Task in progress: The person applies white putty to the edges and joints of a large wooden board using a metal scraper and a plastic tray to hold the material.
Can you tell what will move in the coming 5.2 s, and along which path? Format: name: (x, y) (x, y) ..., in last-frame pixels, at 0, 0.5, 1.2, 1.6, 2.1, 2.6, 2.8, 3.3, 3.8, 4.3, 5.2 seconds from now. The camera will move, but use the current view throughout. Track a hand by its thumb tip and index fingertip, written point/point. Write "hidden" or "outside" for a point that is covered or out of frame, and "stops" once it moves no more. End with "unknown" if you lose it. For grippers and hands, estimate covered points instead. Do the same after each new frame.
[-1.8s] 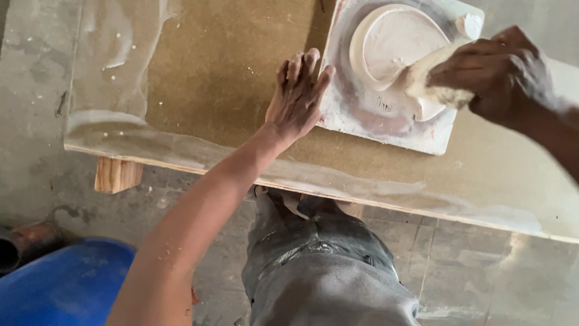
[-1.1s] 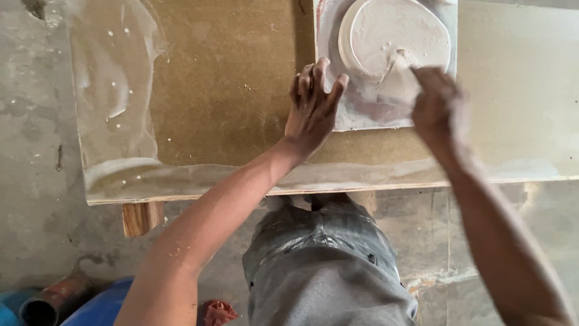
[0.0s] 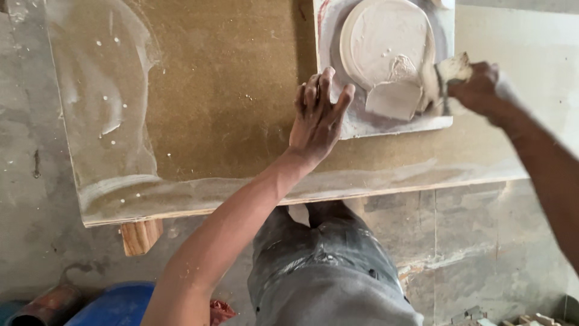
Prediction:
flat metal putty scraper: (443, 83) (448, 55) (413, 125) (494, 97) (548, 189) outside (567, 176) outside (527, 177) outside (539, 175)
left hand: (330, 111)/(350, 86) (330, 113)/(348, 93) (320, 113)/(346, 87) (317, 117)/(344, 89) (399, 148)/(425, 148) (505, 120)/(543, 123) (509, 115)/(546, 103) (519, 117)/(538, 109) (534, 119)/(548, 110) stops
right hand: (447, 89)/(474, 69) (455, 59)/(453, 47) (435, 131)/(409, 120) (484, 114)/(494, 89) (548, 198)/(554, 176) outside (560, 188)/(568, 174) outside (547, 186)/(535, 176) outside (565, 184)/(553, 174)

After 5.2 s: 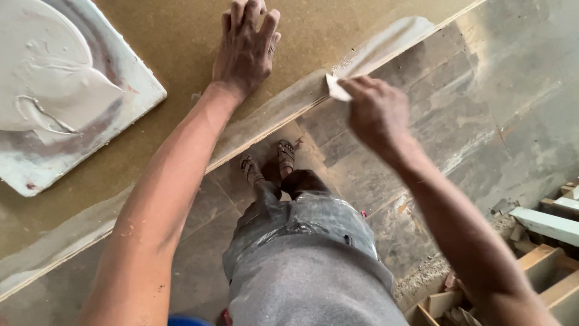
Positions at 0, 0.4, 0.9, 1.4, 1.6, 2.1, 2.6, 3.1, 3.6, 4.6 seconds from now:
flat metal putty scraper: (338, 88) (373, 77) (438, 15) (367, 99) (431, 68) (405, 44) (399, 98) (393, 79) (433, 49) (319, 82)
right hand: (367, 85)/(356, 78) (388, 77)/(375, 65) (453, 24)/(440, 14) (374, 101)/(361, 93) (430, 73)/(431, 69) (405, 47)/(398, 37) (395, 108)/(395, 104) (398, 78)/(395, 73) (424, 60)/(427, 46) (337, 86)/(323, 84)

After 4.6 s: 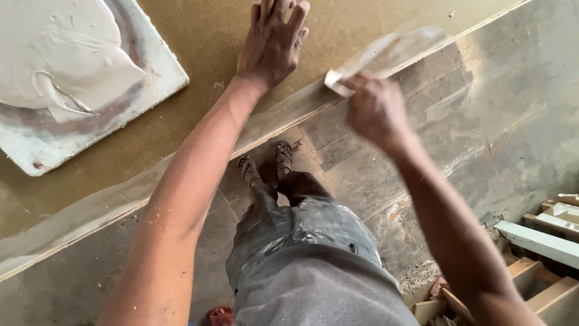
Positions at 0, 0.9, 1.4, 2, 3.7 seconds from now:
flat metal putty scraper: (339, 83) outside outside (371, 55) hidden
left hand: (302, 30)/(302, 11) (265, 3)/outside (260, 5)/outside outside outside
right hand: (357, 88)/(343, 86) outside outside (386, 33)/(360, 46) unknown

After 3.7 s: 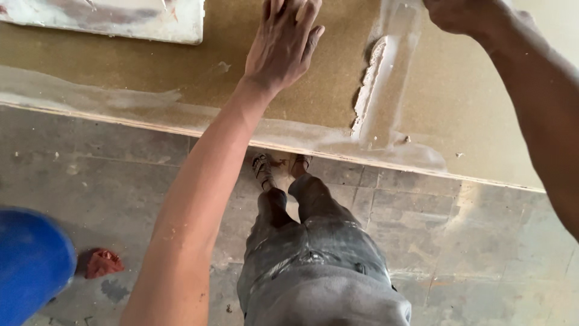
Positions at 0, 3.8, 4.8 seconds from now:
left hand: (323, 23)/outside (326, 20)/outside (342, 37)/(344, 18)

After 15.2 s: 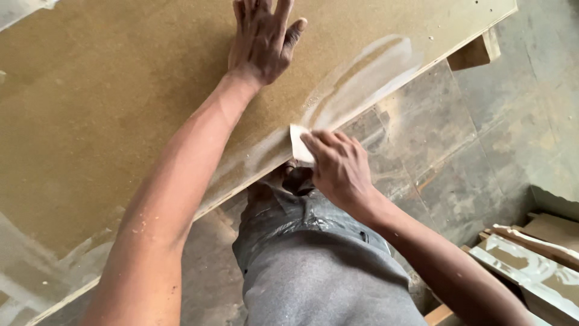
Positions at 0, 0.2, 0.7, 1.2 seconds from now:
flat metal putty scraper: (302, 146) (352, 118) (422, 68) hidden
right hand: (324, 143)/(306, 128) (380, 128)/(361, 114) (440, 66)/(432, 56) unknown

